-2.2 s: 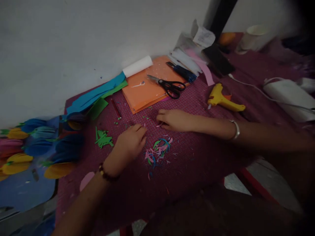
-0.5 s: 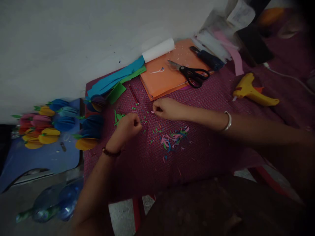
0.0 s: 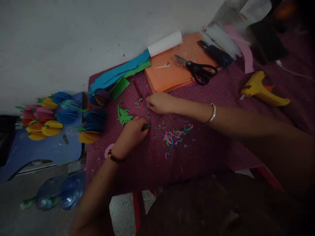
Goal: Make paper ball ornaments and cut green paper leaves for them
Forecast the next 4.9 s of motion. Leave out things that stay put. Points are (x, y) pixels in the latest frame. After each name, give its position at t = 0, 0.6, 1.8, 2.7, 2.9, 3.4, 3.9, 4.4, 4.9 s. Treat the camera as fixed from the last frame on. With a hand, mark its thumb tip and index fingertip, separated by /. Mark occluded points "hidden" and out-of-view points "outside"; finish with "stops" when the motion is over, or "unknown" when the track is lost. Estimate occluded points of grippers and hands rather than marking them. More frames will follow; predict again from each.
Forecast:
left hand: (146, 128)/(147, 129) (142, 129)/(144, 131) (143, 132)/(143, 129) (142, 133)/(143, 131) (142, 133)/(143, 130) (140, 132)/(141, 135) (141, 134)/(142, 135) (136, 133)/(138, 129) (163, 126)/(160, 131)

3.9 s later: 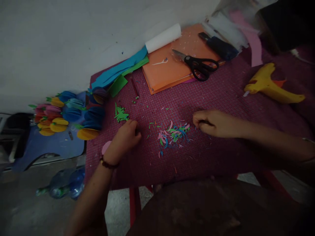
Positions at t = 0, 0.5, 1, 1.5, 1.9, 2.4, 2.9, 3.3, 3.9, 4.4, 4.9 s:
green paper piece: (118, 85) (118, 85) (118, 85) (118, 85) (118, 85) (118, 85) (118, 85) (122, 81) (150, 96) (174, 113) (167, 96)
dark red pen: (134, 87) (134, 87) (134, 87) (134, 87) (134, 87) (131, 82) (135, 78) (141, 73) stops
left hand: (137, 132)/(137, 133) (132, 131)/(134, 127) (156, 125)/(153, 130) (133, 102)/(135, 103) (127, 96)/(129, 98) (132, 96)/(133, 91) (118, 94)/(119, 90) (128, 86)/(125, 85) (144, 96)/(142, 97) (172, 115)/(173, 107) (162, 101)/(157, 96)
right hand: (201, 126)/(199, 129) (200, 127)/(197, 129) (202, 122)/(204, 126) (197, 116)/(200, 122) (198, 118)/(198, 122) (197, 119)/(196, 123) (198, 120)/(196, 123) (196, 122)/(196, 124) (199, 106)/(197, 108) (178, 108)/(175, 102) (178, 84)/(177, 80)

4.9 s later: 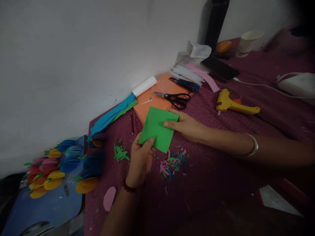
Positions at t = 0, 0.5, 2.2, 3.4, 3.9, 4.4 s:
green paper piece: (158, 129) (152, 131) (133, 133) (117, 133) (118, 133) (121, 132)
black-handled scissors: (172, 98) (172, 98) (171, 97) (160, 131) stops
left hand: (153, 138)/(149, 134) (146, 135)/(145, 134) (138, 132)/(133, 129) (118, 131)/(116, 129) (119, 131)/(117, 128) (122, 130)/(117, 126)
right hand: (162, 124)/(162, 119) (166, 120)/(165, 125) (175, 104)/(172, 98) (174, 130)/(157, 131) (175, 133)/(158, 131) (174, 129)/(158, 131)

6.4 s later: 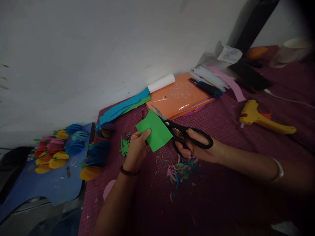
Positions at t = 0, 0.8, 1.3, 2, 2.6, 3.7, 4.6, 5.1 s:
green paper piece: (154, 130) (155, 129) (170, 132) (147, 129) hidden (138, 126) (142, 128) (154, 133)
black-handled scissors: (177, 129) (184, 114) (184, 114) (183, 113) (177, 125) (176, 136) (174, 140) (176, 138)
left hand: (153, 129)/(152, 128) (152, 129)/(152, 135) (162, 134)/(150, 129) (147, 128)/(146, 130) unknown
right hand: (188, 130)/(177, 138) (178, 139)/(175, 127) (185, 136)/(183, 132) (186, 124)/(180, 114) (189, 136)/(174, 123) (193, 132)/(174, 140) (189, 139)/(172, 146) (189, 136)/(174, 145)

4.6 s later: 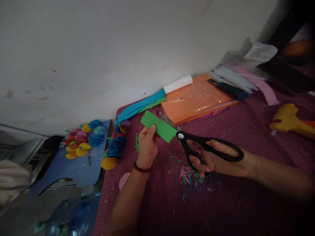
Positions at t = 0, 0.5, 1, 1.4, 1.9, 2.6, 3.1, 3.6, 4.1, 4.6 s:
green paper piece: (159, 127) (170, 132) (171, 133) (167, 129) (181, 134) (192, 140) (185, 132) (185, 134) (185, 131) (184, 151)
black-handled scissors: (192, 140) (194, 138) (194, 137) (199, 116) (210, 113) stops
left hand: (156, 126)/(155, 128) (168, 131)/(167, 131) (169, 132)/(167, 135) (167, 130)/(166, 136) (180, 141)/(180, 150) (184, 140)/(179, 131) (176, 135)/(174, 136) (179, 139)/(178, 136) (175, 138)/(175, 141) (193, 152)/(197, 148)
right hand: (208, 140)/(189, 146) (209, 138)/(191, 146) (207, 139)/(196, 152) (208, 124)/(201, 122) (201, 132)/(196, 124) (193, 140)/(197, 143) (197, 131)/(197, 132) (197, 133)/(195, 132) (195, 130)/(199, 130) (193, 141)/(198, 142)

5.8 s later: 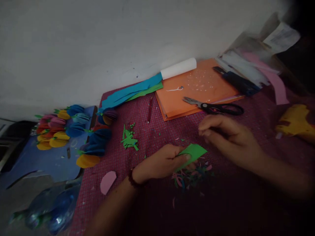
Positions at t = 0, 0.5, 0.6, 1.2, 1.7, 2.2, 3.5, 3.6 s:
green paper piece: (192, 155) (169, 135) (169, 136) (184, 145) (170, 132) (168, 130) (173, 134) (173, 134)
black-handled scissors: (212, 108) (212, 108) (212, 108) (212, 108) (211, 109) (234, 140) (217, 142) (218, 142)
left hand: (194, 155)/(196, 170) (175, 130)/(179, 136) (175, 131)/(180, 136) (191, 145)/(192, 149) (175, 131)/(174, 136) (172, 130)/(174, 134) (176, 133)/(178, 140) (176, 133)/(178, 140)
right hand: (204, 133)/(204, 137) (216, 126)/(219, 132) (214, 126)/(216, 131) (190, 138)/(194, 139) (225, 119)/(218, 109) (239, 155)/(215, 124) (224, 158)/(202, 137) (224, 158)/(202, 137)

